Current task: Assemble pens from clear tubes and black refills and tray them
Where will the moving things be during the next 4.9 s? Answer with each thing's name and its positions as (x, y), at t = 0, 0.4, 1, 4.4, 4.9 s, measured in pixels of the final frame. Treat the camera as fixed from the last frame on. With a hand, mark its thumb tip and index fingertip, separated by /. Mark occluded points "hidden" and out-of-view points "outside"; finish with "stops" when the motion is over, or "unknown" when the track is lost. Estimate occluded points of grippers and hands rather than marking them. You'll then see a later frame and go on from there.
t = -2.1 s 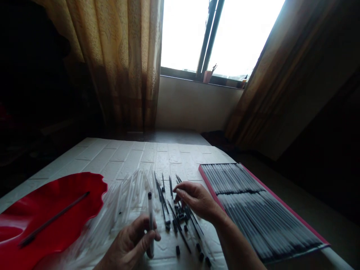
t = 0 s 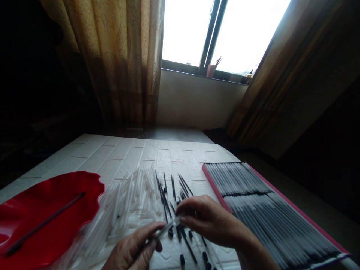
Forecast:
right hand: (180, 220)/(175, 222) (176, 231)/(169, 233) (175, 232)/(177, 248) (278, 217)/(263, 206) (240, 205)/(232, 203)

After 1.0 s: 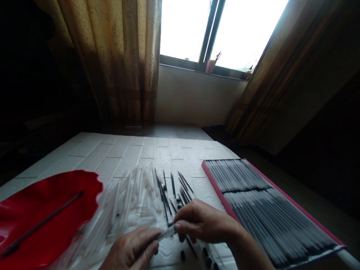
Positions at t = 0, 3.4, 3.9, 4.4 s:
right hand: (175, 230)/(178, 245) (277, 213)/(262, 202) (240, 201)/(231, 200) (172, 198)/(171, 201)

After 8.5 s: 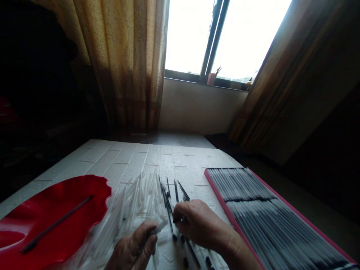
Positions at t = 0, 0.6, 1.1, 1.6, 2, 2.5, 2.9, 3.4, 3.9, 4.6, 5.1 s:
left hand: (154, 240)/(160, 228) (155, 240)/(164, 228) (157, 241)/(168, 229) (158, 242)/(169, 233) stops
right hand: (181, 225)/(176, 227) (175, 227)/(171, 227) (174, 228)/(170, 228) (173, 227)/(169, 228) (172, 227)/(171, 228) (168, 219)/(184, 232) (172, 225)/(169, 224) (172, 223)/(177, 228) (168, 218)/(185, 232) (171, 224)/(177, 232) (174, 227)/(169, 222)

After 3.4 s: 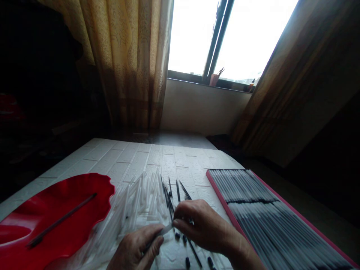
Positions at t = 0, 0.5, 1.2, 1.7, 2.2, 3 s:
left hand: (162, 239)/(171, 232) (163, 239)/(172, 232) (161, 239)/(170, 233) (162, 238)/(171, 232) (162, 240)/(172, 235) (161, 240)/(169, 240)
right hand: (175, 222)/(179, 227) (171, 217)/(188, 231) (174, 223)/(180, 231) (177, 226)/(172, 221) (177, 224)/(183, 231) (177, 226)/(180, 230)

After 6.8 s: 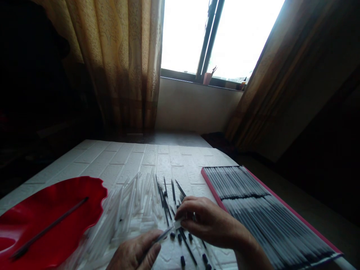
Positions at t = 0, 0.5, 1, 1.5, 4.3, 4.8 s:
right hand: (184, 224)/(175, 225) (173, 232)/(166, 230) (170, 226)/(180, 243) (166, 223)/(177, 234) (259, 207)/(256, 201) (271, 207)/(258, 201)

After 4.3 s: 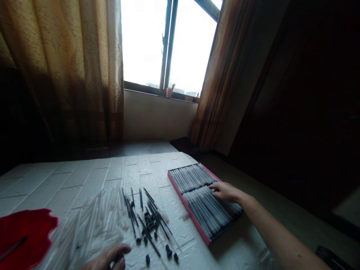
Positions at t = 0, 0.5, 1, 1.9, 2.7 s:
right hand: (209, 193)/(208, 189) (215, 191)/(208, 189) (164, 205)/(160, 206) unknown

